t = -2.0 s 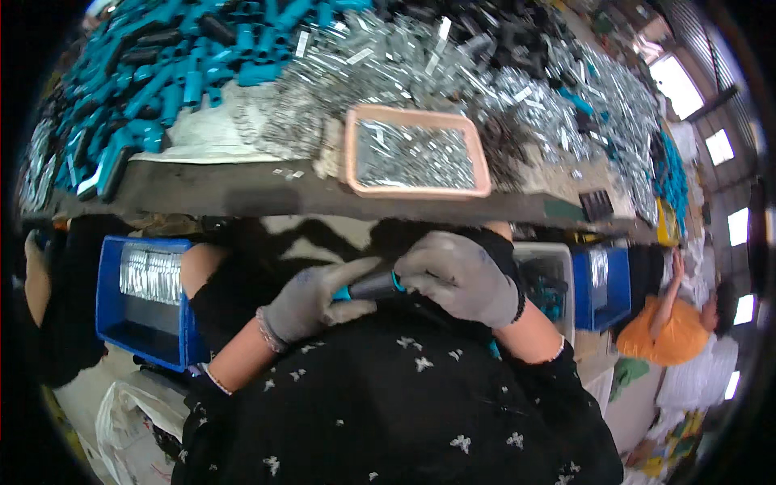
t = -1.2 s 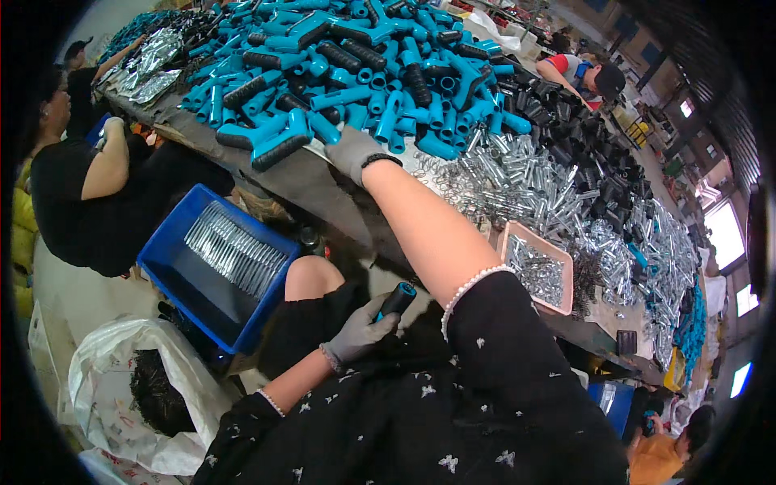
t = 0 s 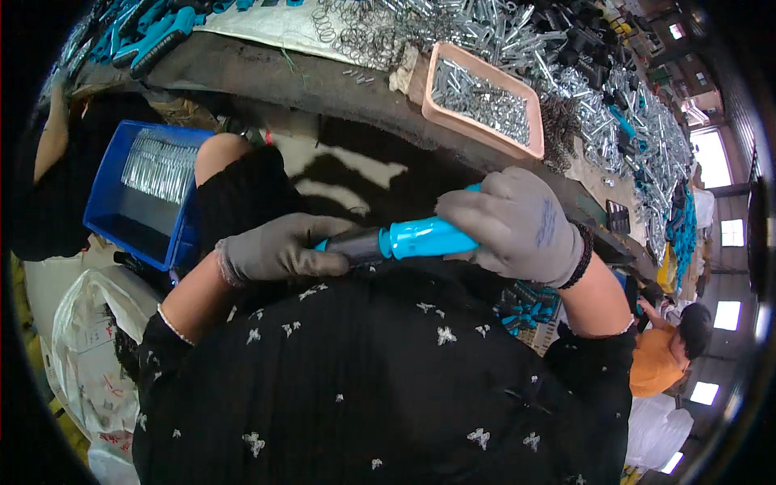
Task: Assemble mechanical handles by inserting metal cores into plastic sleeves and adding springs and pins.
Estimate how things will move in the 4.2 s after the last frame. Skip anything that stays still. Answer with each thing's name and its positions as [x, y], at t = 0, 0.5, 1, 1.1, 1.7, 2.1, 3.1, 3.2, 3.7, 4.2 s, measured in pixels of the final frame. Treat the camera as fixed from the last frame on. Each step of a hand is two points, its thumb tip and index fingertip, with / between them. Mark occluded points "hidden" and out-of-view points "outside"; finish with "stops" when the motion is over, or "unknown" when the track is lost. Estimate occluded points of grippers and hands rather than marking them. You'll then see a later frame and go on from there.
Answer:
black and teal barrel assembly: [354, 246] [364, 217] [377, 221] [377, 228] [370, 252] [370, 219] [282, 177] [296, 183] [308, 165] [303, 185]
teal pistol-grip handle: [443, 235] [471, 217] [466, 198] [481, 213] [458, 237] [473, 205] [167, 115] [180, 171] [219, 154] [209, 182]
short metal nozzle cap: hidden hidden hidden hidden hidden hidden hidden hidden [477, 186] [411, 199]
left hand: [350, 271]/[363, 248] [366, 246]/[368, 191] [365, 246]/[377, 198] [370, 254]/[382, 201] [362, 279]/[366, 227] [376, 250]/[391, 220] [280, 172]/[298, 154] [295, 177]/[316, 167] [323, 160]/[339, 152] [330, 189]/[347, 173]
right hand: [462, 252]/[448, 216] [476, 223]/[467, 175] [479, 208]/[487, 171] [506, 221]/[504, 167] [519, 179]/[487, 150] [536, 311]/[486, 271] [589, 147]/[603, 150] [577, 153]/[593, 157] [466, 195]/[470, 169] [400, 215]/[409, 192]

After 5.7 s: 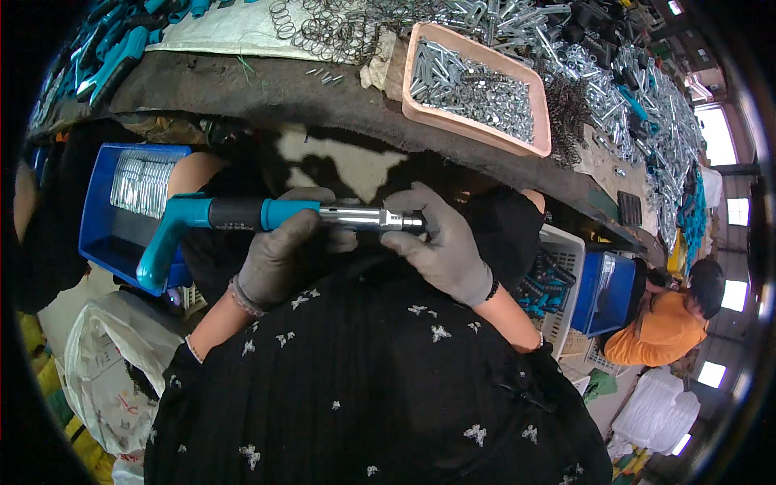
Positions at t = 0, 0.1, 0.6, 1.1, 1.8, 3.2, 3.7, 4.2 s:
black and teal barrel assembly: [279, 215] [282, 215] [283, 216] [364, 191] [370, 199] hidden hidden [394, 238]
teal pistol-grip handle: [169, 233] [170, 226] [169, 232] [461, 178] [450, 216] hidden hidden [453, 269]
left hand: [311, 215]/[327, 194] [308, 216]/[332, 195] [317, 216]/[335, 195] [371, 211]/[369, 181] [358, 209]/[359, 181] [435, 186]/[426, 187] [383, 222]/[386, 219] [365, 236]/[379, 210]
right hand: [389, 228]/[392, 214] [394, 230]/[397, 217] [397, 224]/[404, 215] [538, 178]/[456, 188] [441, 209]/[436, 205] [368, 233]/[375, 226] [366, 216]/[372, 211] [471, 290]/[476, 279]

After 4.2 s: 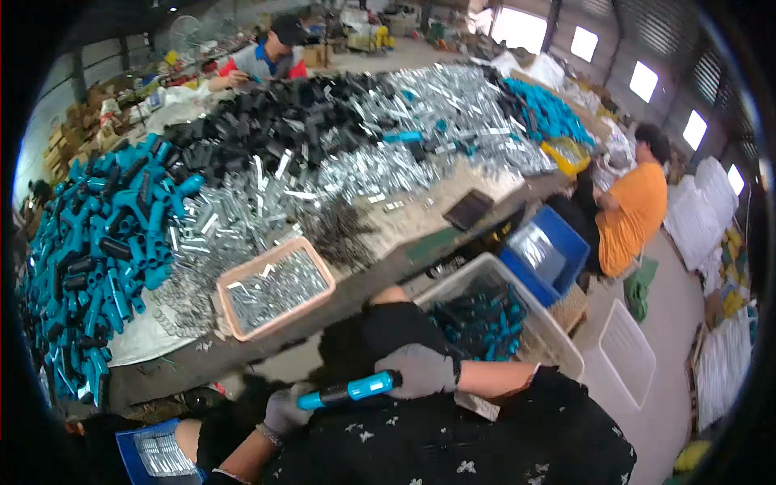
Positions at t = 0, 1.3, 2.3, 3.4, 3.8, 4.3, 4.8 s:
outer metal tube: hidden hidden [169, 240] [240, 404] [266, 397] [259, 423] [241, 396]
slotted metal core: hidden hidden hidden hidden [277, 382] [256, 399] [241, 381]
left hand: [316, 407]/[310, 387] [288, 424]/[277, 401] [168, 241]/[167, 231] [253, 412]/[246, 397] [277, 405]/[261, 388] [259, 428]/[257, 423] [239, 403]/[240, 400]
right hand: [389, 389]/[387, 380] [472, 266]/[472, 262] [274, 230]/[274, 221] [278, 173]/[273, 167] [269, 394]/[272, 387] [264, 313]/[239, 299] [274, 259]/[265, 243]

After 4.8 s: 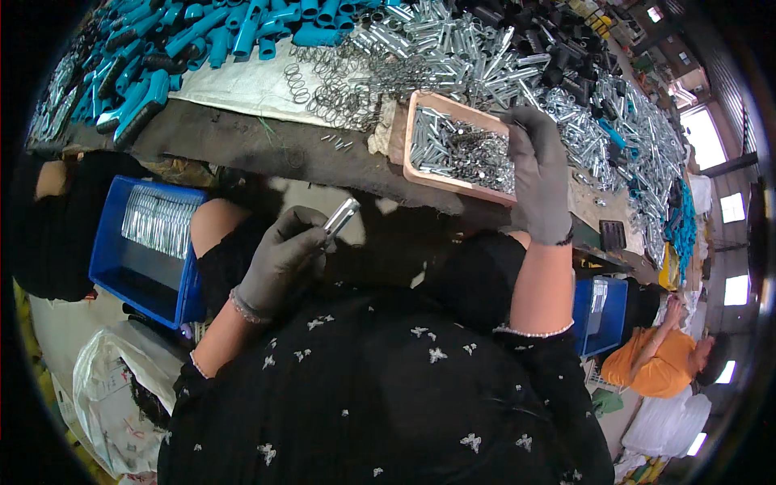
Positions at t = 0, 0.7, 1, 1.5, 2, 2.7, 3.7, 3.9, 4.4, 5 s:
outer metal tube: [332, 226] [298, 271] [271, 293] [210, 240] [174, 202] [363, 250] [371, 271] [370, 273] [367, 262] [301, 267]
slotted metal core: [347, 210] [314, 261] [282, 283] hidden hidden [381, 241] [388, 263] [386, 266] [385, 254] [315, 254]
dark coil spring: [509, 119] [345, 243] [315, 265] [359, 243] [367, 245] [475, 246] [402, 257] hidden hidden hidden
long metal plunger rod: hidden hidden hidden [166, 229] [188, 216] [462, 247] [423, 249] [415, 253] [397, 250] [325, 246]
left hand: [324, 233]/[325, 229] [285, 287]/[282, 271] [283, 304]/[279, 246] [170, 227]/[171, 229] [186, 230]/[189, 225] [355, 263]/[349, 241] [359, 280]/[352, 267] [352, 285]/[347, 269] [348, 275]/[341, 261] [291, 283]/[291, 274]
right hand: [506, 134]/[507, 112] [368, 244]/[352, 222] [308, 288]/[298, 256] [366, 244]/[355, 219] [374, 248]/[367, 229] [468, 248]/[469, 244] [406, 259]/[413, 256] [401, 259]/[406, 258] [408, 237]/[405, 240] [382, 21]/[383, 21]

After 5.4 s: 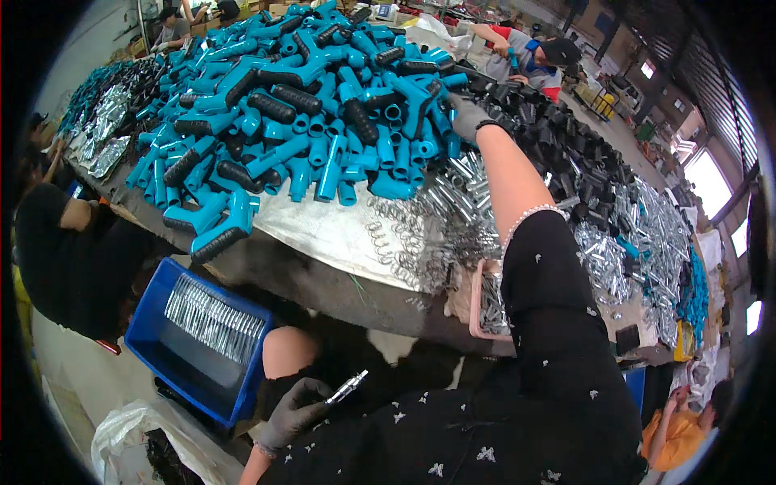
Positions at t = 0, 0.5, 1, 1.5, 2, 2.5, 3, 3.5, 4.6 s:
outer metal tube: [343, 390] [370, 370] [361, 390] [401, 382] [433, 394] [439, 402] [413, 414] hidden [439, 378]
slotted metal core: [355, 381] [383, 359] [372, 378] [415, 369] [447, 388] [452, 398] hidden hidden hidden
long metal plunger rod: [363, 375] [392, 352] [380, 370] [424, 361] [457, 382] hidden hidden hidden hidden
teal slotted plastic sleeve: [453, 141] [453, 168] [447, 182] [452, 192] [520, 385] [492, 385] [463, 402] [457, 402] [440, 383]
left hand: [326, 402]/[324, 391] [355, 385]/[356, 375] [347, 405]/[347, 393] [387, 407]/[392, 397] [409, 397]/[413, 393] [419, 407]/[420, 397] [425, 397]/[427, 388] [436, 391]/[434, 385] [431, 399]/[433, 389]
right hand: [458, 114]/[449, 100] [459, 158]/[470, 145] [447, 164]/[456, 153] [463, 189]/[462, 163] [531, 364]/[530, 356] [502, 376]/[499, 369] [465, 401]/[461, 390] [461, 393]/[455, 388] [504, 325]/[497, 321]

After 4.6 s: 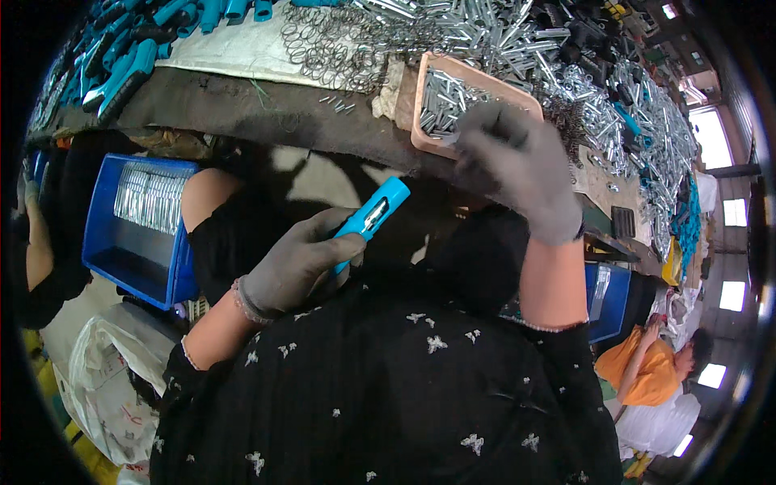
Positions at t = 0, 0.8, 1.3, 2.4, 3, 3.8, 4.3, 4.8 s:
outer metal tube: [375, 215] [378, 226] [381, 233] hidden hidden hidden hidden [382, 179]
teal slotted plastic sleeve: [370, 218] [367, 241] [373, 234] [371, 241] [367, 255] [406, 242] [422, 219] [519, 140]
small metal pin: [461, 145] [417, 198] [391, 230] [383, 236] hidden hidden hidden hidden
left hand: [360, 242]/[369, 231] [373, 259]/[373, 245] [369, 263]/[371, 247] [371, 268]/[372, 251] [374, 277]/[371, 255] [389, 277]/[389, 252] [391, 245]/[405, 218] [371, 194]/[392, 190]
right hand: [465, 136]/[457, 134] [393, 223]/[386, 209] [405, 226]/[413, 218] [392, 235]/[404, 227] [388, 242]/[393, 232] [442, 232]/[445, 229] [435, 220]/[424, 204] [536, 137]/[529, 132]

